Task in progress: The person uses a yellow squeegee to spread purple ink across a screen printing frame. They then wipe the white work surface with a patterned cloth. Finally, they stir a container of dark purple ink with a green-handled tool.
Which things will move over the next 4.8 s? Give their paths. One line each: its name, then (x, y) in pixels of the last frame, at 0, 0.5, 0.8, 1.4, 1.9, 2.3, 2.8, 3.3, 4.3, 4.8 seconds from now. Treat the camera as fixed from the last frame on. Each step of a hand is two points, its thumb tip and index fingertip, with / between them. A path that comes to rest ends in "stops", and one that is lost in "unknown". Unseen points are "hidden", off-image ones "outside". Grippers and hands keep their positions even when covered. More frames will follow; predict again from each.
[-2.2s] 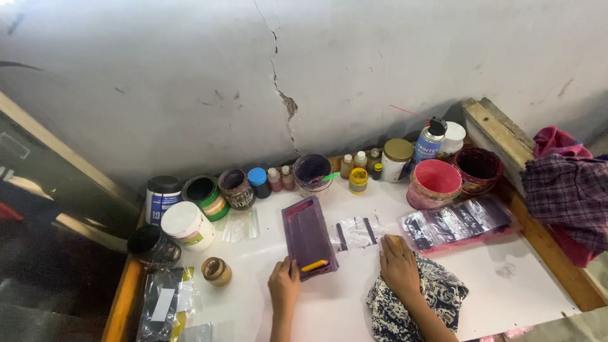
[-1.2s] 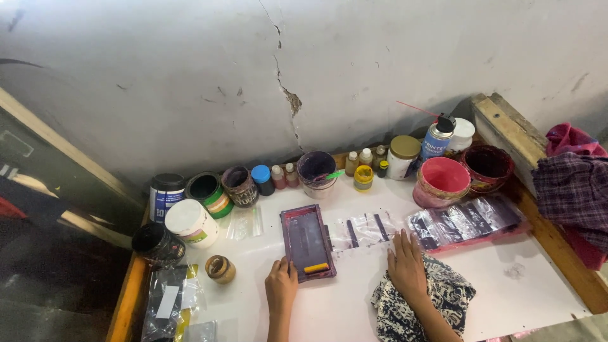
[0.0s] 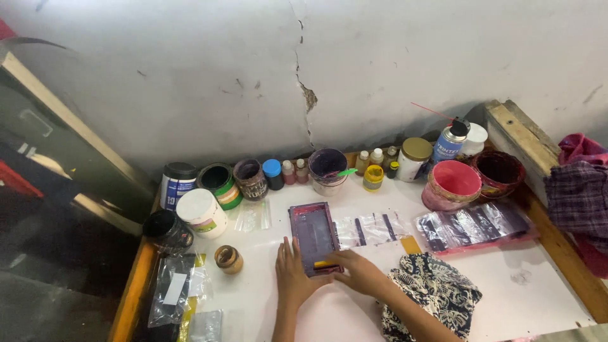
yellow squeegee: (324, 263) (316, 264) (315, 261) (306, 219) (311, 254) (306, 221) (310, 247) (307, 215) (309, 224) (308, 229)
right hand: (334, 275)/(324, 257) (322, 265)/(323, 267) (320, 264)/(325, 268) (309, 222)/(308, 220) (326, 262)/(319, 260) (307, 222)/(307, 221) (319, 259)/(316, 258) (312, 216)/(307, 214) (311, 223)/(319, 236) (316, 229)/(320, 236)

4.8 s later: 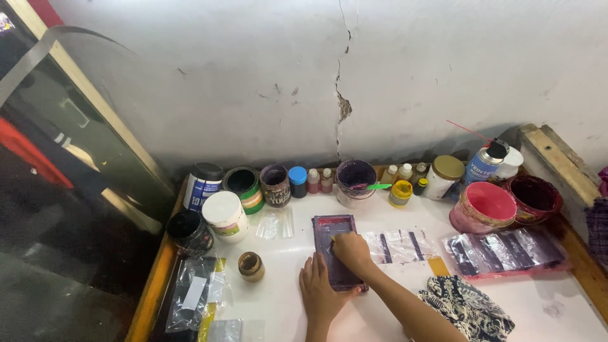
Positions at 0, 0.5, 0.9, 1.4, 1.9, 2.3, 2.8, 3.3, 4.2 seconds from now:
yellow squeegee: (334, 241) (328, 227) (333, 257) (334, 274) (336, 269) (329, 228) (335, 275) (332, 226) (333, 235)
left hand: (360, 289)/(319, 254) (358, 289)/(319, 254) (355, 288)/(321, 254) (346, 294)/(316, 242) (328, 296)/(318, 236) (315, 278)/(320, 236) (313, 279)/(317, 238) (325, 294)/(318, 235) (312, 274)/(320, 235)
right hand: (339, 241)/(343, 249) (330, 230)/(326, 228) (340, 269)/(333, 260) (342, 281)/(334, 273) (338, 273)/(336, 275) (334, 230)/(326, 230) (345, 279)/(335, 274) (335, 226)/(329, 225) (336, 235)/(329, 236)

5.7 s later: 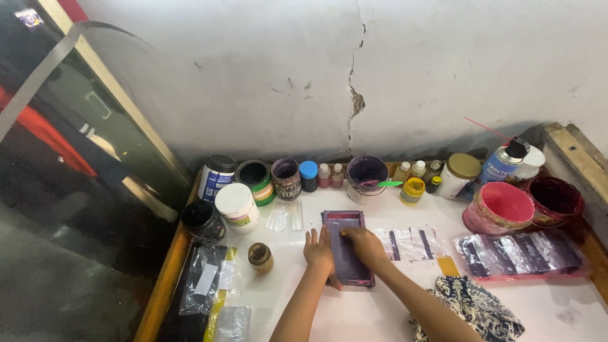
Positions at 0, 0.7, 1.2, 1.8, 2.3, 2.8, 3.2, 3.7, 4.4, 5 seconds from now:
purple screen printing frame: (347, 249) (347, 246) (347, 248) (346, 245) (338, 243) (307, 271) (276, 274) (270, 276) (270, 271) (270, 271)
yellow squeegee: (345, 233) (352, 278) (364, 284) stops
clear plastic strip with purple stripes: (397, 244) (397, 244) (397, 244) (397, 244) (397, 244) (397, 244) (397, 244) (397, 244) (392, 245) (385, 244)
left hand: (326, 279)/(328, 232) (323, 265)/(328, 231) (332, 256)/(314, 236) (327, 255)/(324, 260) (317, 258)/(315, 261) (290, 295)/(283, 289) (267, 302)/(257, 297) (266, 303)/(248, 300) (341, 236)/(338, 231) (333, 234)/(337, 231)
right hand: (352, 234)/(342, 232) (362, 282)/(349, 275) (430, 265)/(440, 250) (427, 270)/(439, 254) (429, 270)/(440, 255) (348, 300)/(344, 283) (312, 296)/(307, 280) (307, 295)/(306, 281) (442, 232)/(438, 228) (438, 230)/(432, 227)

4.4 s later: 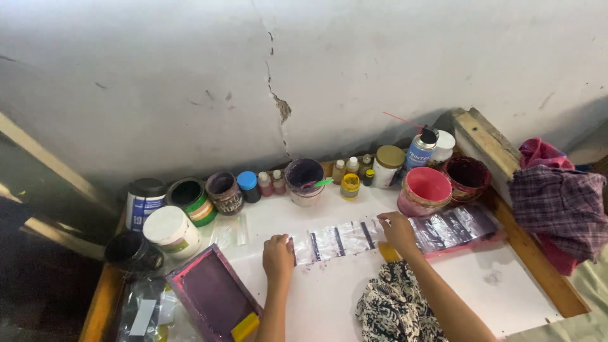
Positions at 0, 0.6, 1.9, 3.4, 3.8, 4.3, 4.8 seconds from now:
black and white patterned cloth: (399, 306) (399, 306) (399, 306) (399, 306) (399, 306) (419, 297) (411, 299)
clear plastic strip with purple stripes: (337, 241) (332, 242) (333, 242) (443, 227) stops
left hand: (290, 242)/(287, 237) (282, 241)/(287, 237) (279, 240)/(284, 239) (387, 222)/(389, 221) (378, 226)/(380, 220) (407, 280)/(400, 271) (406, 302)/(401, 297)
right hand: (382, 220)/(378, 217) (380, 219)/(375, 217) (377, 220)/(374, 220) (495, 203)/(489, 192) (494, 211)/(488, 191) (453, 251)/(451, 240) (444, 255)/(448, 239)

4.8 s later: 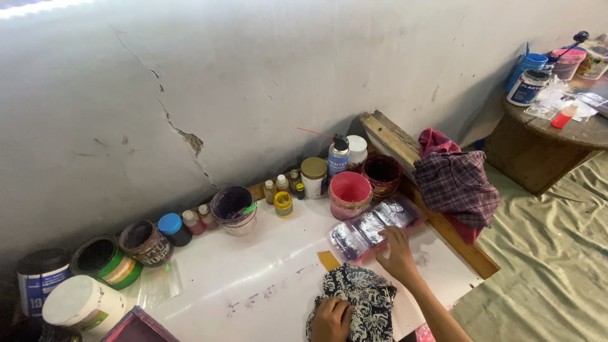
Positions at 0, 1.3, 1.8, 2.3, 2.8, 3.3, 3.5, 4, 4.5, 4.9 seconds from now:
black and white patterned cloth: (354, 304) (292, 302) (306, 287) (297, 325) (269, 305) (277, 318) (269, 299) (297, 286) (293, 316) (308, 317)
left hand: (353, 307)/(349, 303) (289, 340)/(286, 327) (292, 332)/(292, 326) outside/(297, 332) (272, 339)/(275, 332) (274, 340)/(275, 330) (275, 336)/(274, 327) (284, 331)/(282, 326) outside/(285, 341) outside
right hand: (378, 251)/(379, 234) (260, 299)/(258, 275) (267, 270)/(277, 243) outside/(247, 332) (219, 293)/(215, 274) (243, 321)/(228, 305) (224, 277)/(218, 261) (266, 253)/(273, 238) (253, 315)/(250, 295) (277, 304)/(272, 281)

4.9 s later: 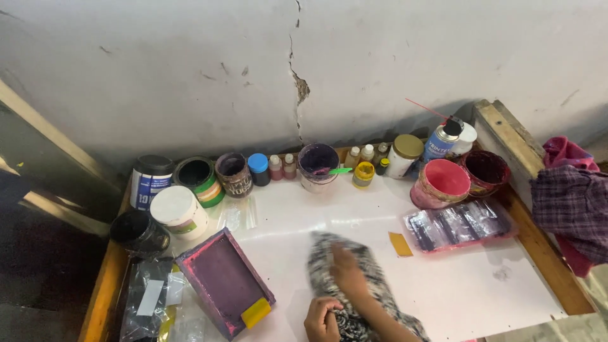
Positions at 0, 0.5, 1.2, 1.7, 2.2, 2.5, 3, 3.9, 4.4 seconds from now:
black and white patterned cloth: (353, 288) (371, 290) (374, 290) (378, 298) (354, 293) (351, 302) (346, 299) (353, 296) (347, 279)
left hand: (327, 309)/(340, 308) (328, 312)/(340, 320) (337, 299)/(330, 299) (327, 298)/(326, 293) (319, 304)/(324, 302) (326, 319)/(327, 327) (330, 303)/(325, 327) stops
right hand: (333, 267)/(333, 245) (356, 250)/(360, 231) (357, 269)/(370, 242) (363, 289)/(379, 263) (326, 277)/(327, 251) (349, 302)/(317, 278) (326, 294)/(312, 272) (334, 286)/(326, 264) (304, 251)/(309, 228)

